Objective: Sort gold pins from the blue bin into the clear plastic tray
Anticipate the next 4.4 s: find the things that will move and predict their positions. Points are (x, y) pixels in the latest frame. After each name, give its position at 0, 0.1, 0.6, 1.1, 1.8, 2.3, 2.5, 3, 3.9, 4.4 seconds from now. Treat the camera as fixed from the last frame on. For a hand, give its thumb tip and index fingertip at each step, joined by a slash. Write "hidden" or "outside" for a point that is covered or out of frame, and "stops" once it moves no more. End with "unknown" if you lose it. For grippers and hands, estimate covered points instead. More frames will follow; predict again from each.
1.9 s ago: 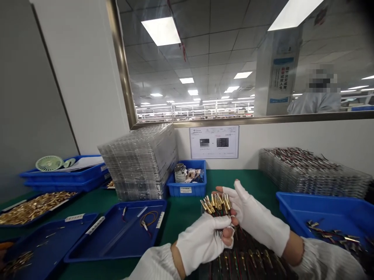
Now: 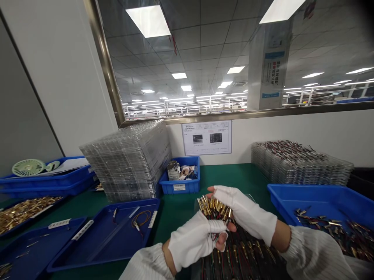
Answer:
bundle of gold pins with red and black wires: (215, 210) (214, 211) (214, 212) (217, 213) (220, 216) (219, 215) (219, 215) (217, 213) (202, 196) (209, 203)
left hand: (228, 227)/(228, 217) (228, 228)/(230, 219) (229, 231)/(233, 221) (230, 232)/(235, 224) (232, 240)/(241, 235) (232, 240)/(242, 241) (232, 239)/(241, 237) (229, 226)/(237, 227) (212, 199)/(214, 201) (224, 215)/(223, 212)
right hand: (215, 193)/(209, 190) (211, 200)/(208, 191) (213, 200)/(208, 190) (217, 195)/(209, 193) (215, 196)/(206, 198) (222, 188)/(207, 196) (222, 188)/(208, 197) (219, 190)/(209, 189) (218, 200)/(218, 204) (214, 198)/(210, 189)

